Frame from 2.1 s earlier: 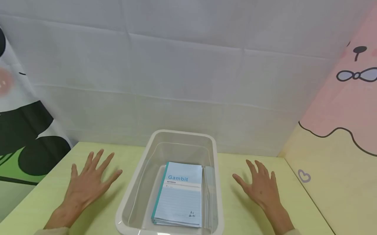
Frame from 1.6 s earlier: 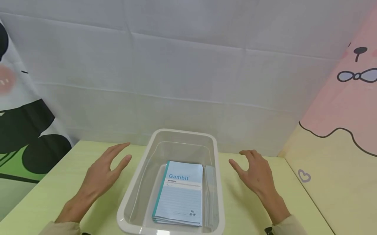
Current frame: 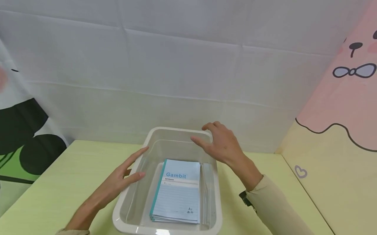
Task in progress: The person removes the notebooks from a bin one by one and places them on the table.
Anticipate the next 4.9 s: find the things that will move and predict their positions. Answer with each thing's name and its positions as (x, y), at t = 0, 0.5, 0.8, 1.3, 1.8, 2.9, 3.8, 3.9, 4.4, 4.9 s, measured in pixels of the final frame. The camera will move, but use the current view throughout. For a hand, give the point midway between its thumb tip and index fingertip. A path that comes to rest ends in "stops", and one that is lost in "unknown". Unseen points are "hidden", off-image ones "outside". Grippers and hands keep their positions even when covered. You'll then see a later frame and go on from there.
light blue Gambit notebook: (178, 190) (178, 190) (178, 190) (178, 190) (178, 190) (178, 190) (180, 200) (180, 200) (179, 194) (180, 180)
right hand: (192, 134) (179, 127) (172, 125) (163, 122) (158, 142) (161, 171) (162, 177) (162, 175) (157, 166) (161, 155)

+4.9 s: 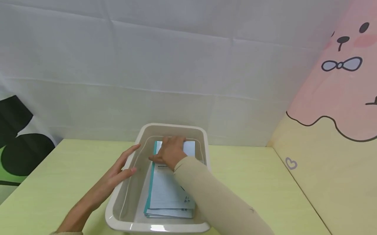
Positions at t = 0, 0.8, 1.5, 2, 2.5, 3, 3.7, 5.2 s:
light blue Gambit notebook: (173, 174) (176, 156) (197, 144) (228, 147) (250, 162) (262, 172) (260, 175) (258, 178)
right hand: (154, 150) (159, 127) (184, 109) (207, 118) (228, 131) (236, 146) (234, 153) (212, 133)

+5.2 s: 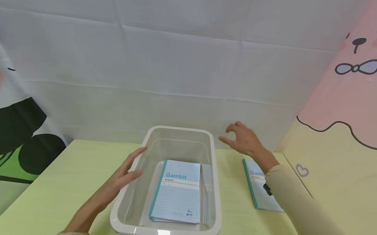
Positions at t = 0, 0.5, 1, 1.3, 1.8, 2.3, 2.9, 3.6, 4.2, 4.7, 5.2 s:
right hand: (218, 136) (201, 127) (178, 120) (168, 121) (159, 121) (161, 134) (159, 152) (159, 166) (160, 175) (160, 177) unknown

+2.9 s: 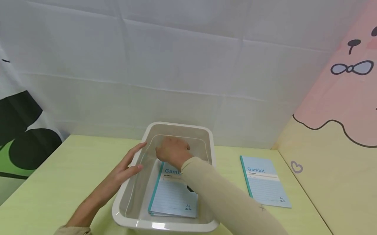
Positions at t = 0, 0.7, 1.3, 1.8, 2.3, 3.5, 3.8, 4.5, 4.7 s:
light blue Gambit notebook: (176, 185) (176, 185) (176, 189) (176, 193) hidden (177, 157) (181, 151) (196, 138) (204, 140)
right hand: (157, 148) (158, 162) (158, 171) (158, 174) unknown

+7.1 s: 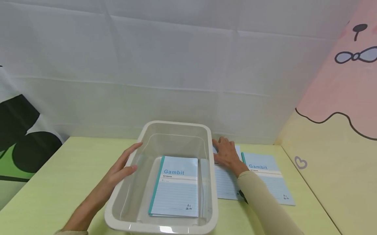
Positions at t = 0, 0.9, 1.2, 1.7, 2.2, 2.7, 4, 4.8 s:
right hand: (202, 146) (205, 143) (210, 136) (210, 125) (202, 117) (185, 112) (151, 116) (155, 146)

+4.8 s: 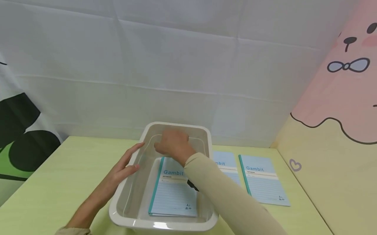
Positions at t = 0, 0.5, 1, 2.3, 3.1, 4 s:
light blue Gambit notebook: (175, 186) (175, 186) (175, 186) (173, 180) (175, 163) (181, 144)
right hand: (157, 146) (156, 152) (155, 161) (154, 157) (157, 137) (168, 115)

